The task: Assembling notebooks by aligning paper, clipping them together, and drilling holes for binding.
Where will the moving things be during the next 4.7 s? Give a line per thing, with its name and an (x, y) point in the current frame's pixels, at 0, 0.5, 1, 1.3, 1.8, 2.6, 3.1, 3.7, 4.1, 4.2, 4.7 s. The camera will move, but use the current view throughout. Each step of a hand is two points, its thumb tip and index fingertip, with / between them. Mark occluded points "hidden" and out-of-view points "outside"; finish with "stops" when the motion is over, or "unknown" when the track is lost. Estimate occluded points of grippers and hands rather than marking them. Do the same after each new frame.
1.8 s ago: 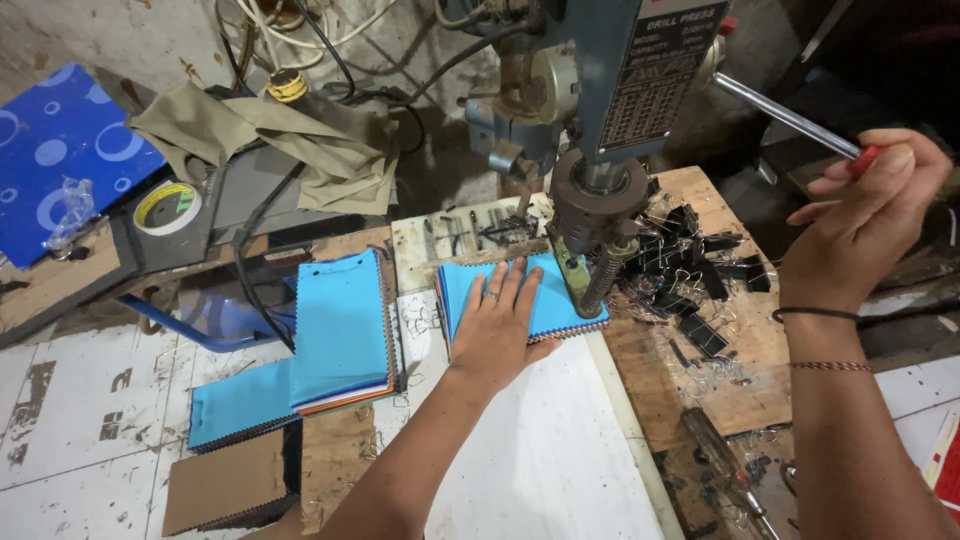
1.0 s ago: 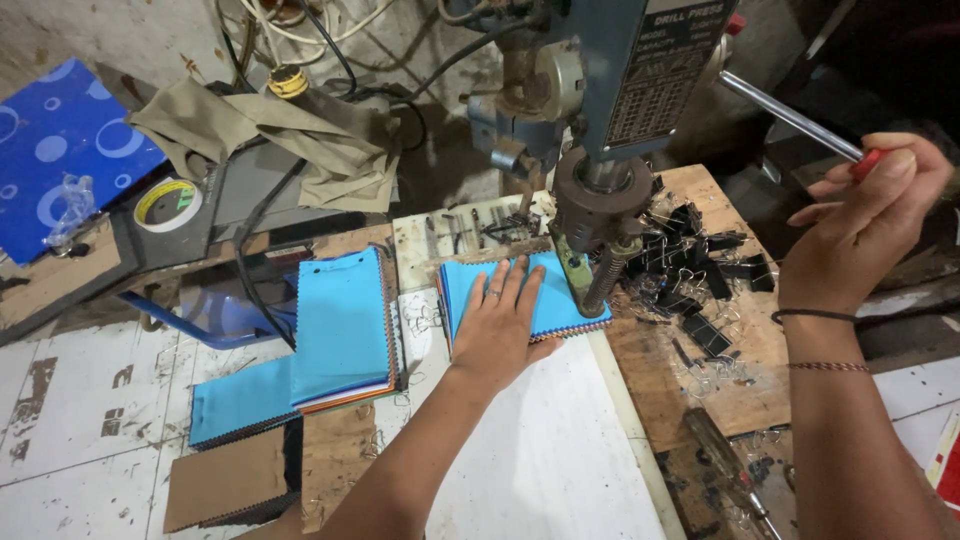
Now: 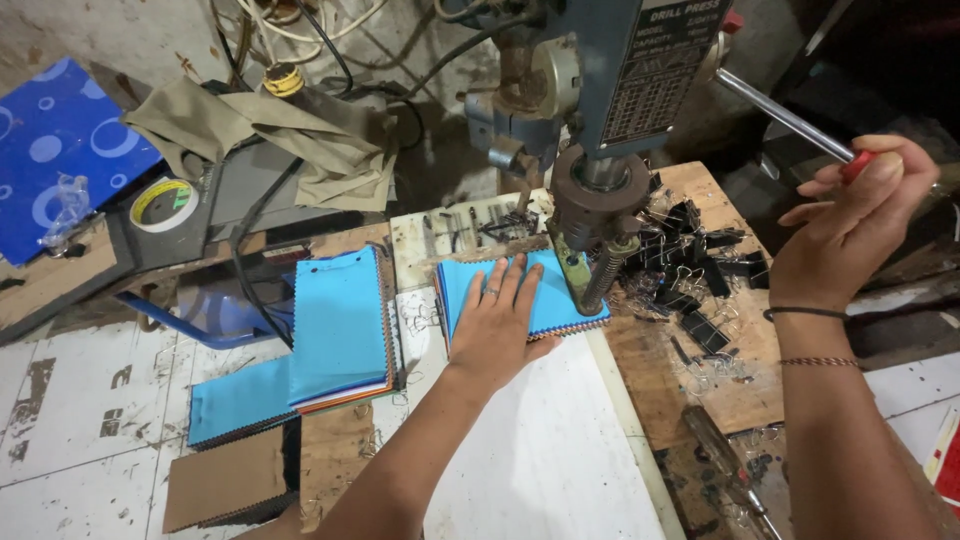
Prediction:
drill press feed lever with red knob: (790, 118) (792, 120) (789, 116) (781, 103) (766, 104) (750, 111) (744, 111) (742, 111) stops
right hand: (891, 165)/(863, 147) (887, 169)/(860, 148) (870, 137)/(869, 168) (818, 95)/(815, 170) (753, 98)/(784, 153) (751, 110)/(785, 182) (750, 114)/(782, 186) stops

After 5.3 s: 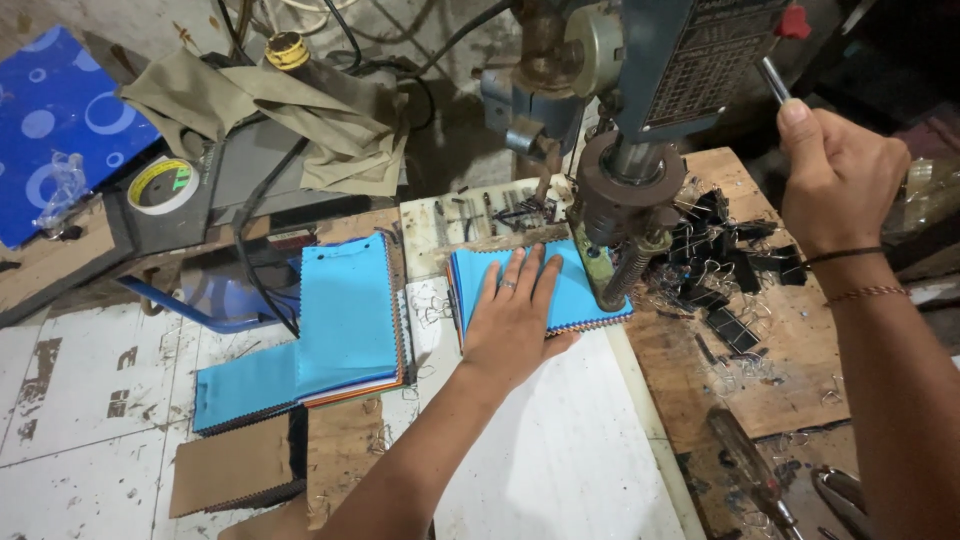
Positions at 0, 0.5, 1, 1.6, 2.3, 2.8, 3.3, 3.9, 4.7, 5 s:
right hand: (795, 101)/(817, 181) (783, 121)/(813, 181) (780, 130)/(807, 180) (777, 127)/(803, 181) (773, 129)/(800, 180) (770, 137)/(796, 177) (771, 135)/(796, 177) (766, 127)/(787, 176) (767, 120)/(783, 170) (759, 106)/(769, 154)

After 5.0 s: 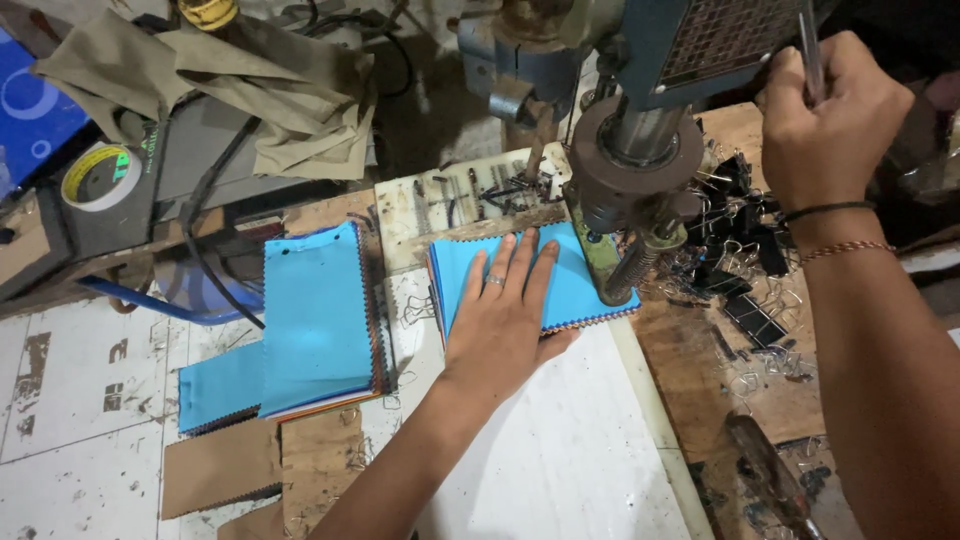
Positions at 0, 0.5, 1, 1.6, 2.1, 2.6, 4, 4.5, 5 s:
drill press feed lever with red knob: (811, 50) (811, 53) (811, 54) (808, 55) (809, 55) (809, 55) (804, 63) (852, 43) (951, 1)
right hand: (795, 48)/(805, 109) (792, 52)/(775, 105) (791, 50)/(762, 123) (785, 52)/(758, 127) (782, 51)/(756, 130) (780, 54)/(756, 126) (758, 48)/(804, 102) unknown

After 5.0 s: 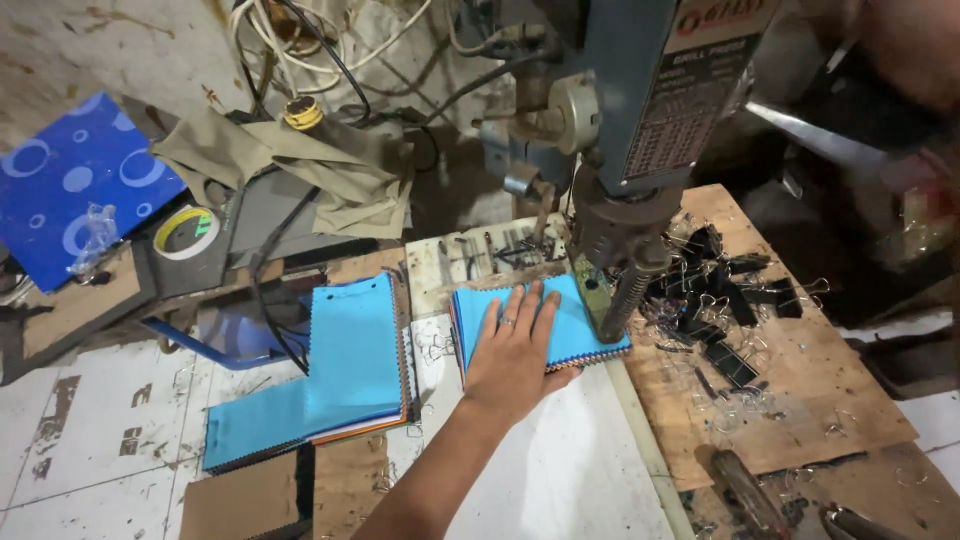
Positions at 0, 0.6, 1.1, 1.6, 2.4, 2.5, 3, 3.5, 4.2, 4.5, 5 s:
clipped swatch stack with blue and green faces: (540, 326) (529, 328) (531, 324) (555, 518) outside outside outside outside outside outside outside
drill press feed lever with red knob: (810, 135) (736, 172) stops
screwdriver with brown handle: (753, 496) (753, 496) (748, 503) (785, 524) (724, 515) (713, 525) outside outside (739, 511) hidden hidden
left hand: (577, 376)/(555, 296) (542, 389)/(543, 315) (510, 366)/(538, 342) outside (633, 516)/(580, 485) (637, 510)/(599, 464) (643, 503)/(595, 485) (631, 502)/(626, 456) (534, 515)/(473, 510) (517, 526)/(469, 503) outside/(503, 529)
right hand: (843, 37)/(798, 67) (758, 230)/(760, 174) (738, 531)/(754, 469) outside/(778, 491) (702, 539)/(719, 457) outside/(697, 464) outside/(676, 482) outside/(649, 494) (755, 532)/(728, 462) (593, 524)/(573, 462) outside/(596, 530)

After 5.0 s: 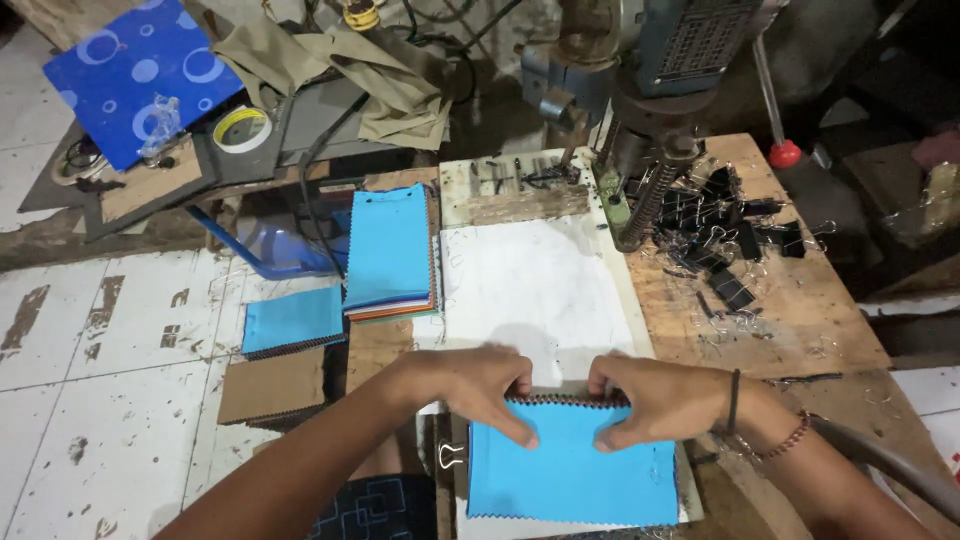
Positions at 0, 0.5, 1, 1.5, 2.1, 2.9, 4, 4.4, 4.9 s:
clipped swatch stack with blue and green faces: (571, 457) (567, 356) (578, 413) (570, 420) (570, 420) (574, 424) (573, 445) (569, 442) (562, 450)
left hand: (532, 443)/(519, 398) (493, 388)/(522, 381) (569, 505)/(544, 459) (657, 485)/(659, 423) (653, 488)/(653, 419) (496, 390)/(475, 376) (553, 430)/(515, 377) (505, 404)/(484, 401) (475, 429)/(471, 393)
right hand: (597, 446)/(599, 406) (626, 416)/(623, 376) (692, 486)/(695, 446) (668, 461)/(670, 452) (679, 465)/(681, 465) (650, 399)/(655, 417) (634, 401)/(645, 384) (633, 399)/(655, 383) (632, 395)/(636, 393)

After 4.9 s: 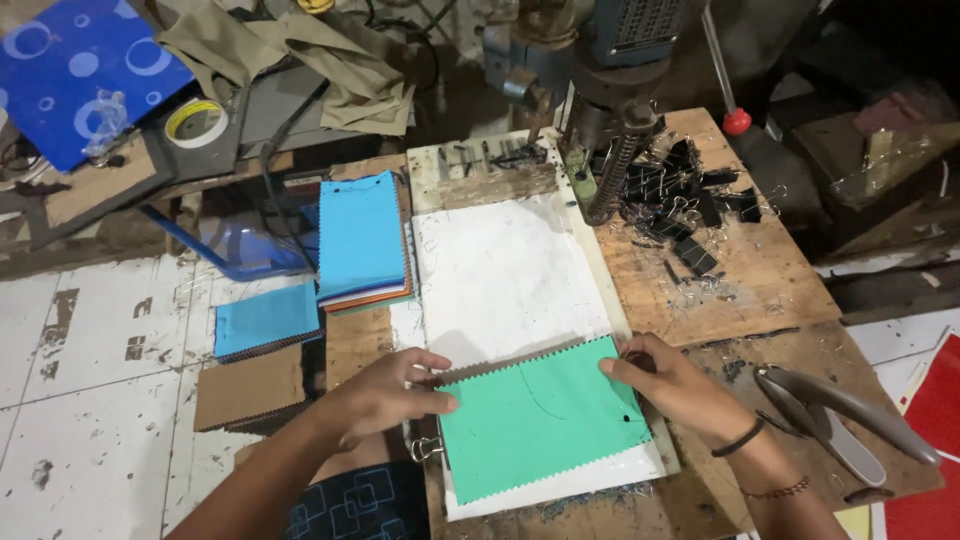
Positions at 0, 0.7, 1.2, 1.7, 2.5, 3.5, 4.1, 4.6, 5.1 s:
clipped swatch stack with blue and green faces: (543, 418) (558, 271) (528, 234) (525, 228) stops
left hand: (457, 404)/(451, 372) (483, 249)/(464, 230) (456, 215)/(436, 209) (460, 201)/(426, 197) (484, 262)/(478, 225) (562, 266)/(559, 199) (479, 277)/(482, 252) (541, 258)/(539, 228) (566, 218)/(564, 190)
right hand: (606, 359)/(610, 359) (619, 237)/(629, 246) (602, 209)/(600, 206) (596, 197)/(597, 195) (609, 253)/(608, 227) (602, 258)/(602, 240) (592, 259)/(606, 238) (590, 260)/(605, 239) (802, 59)/(796, 66)

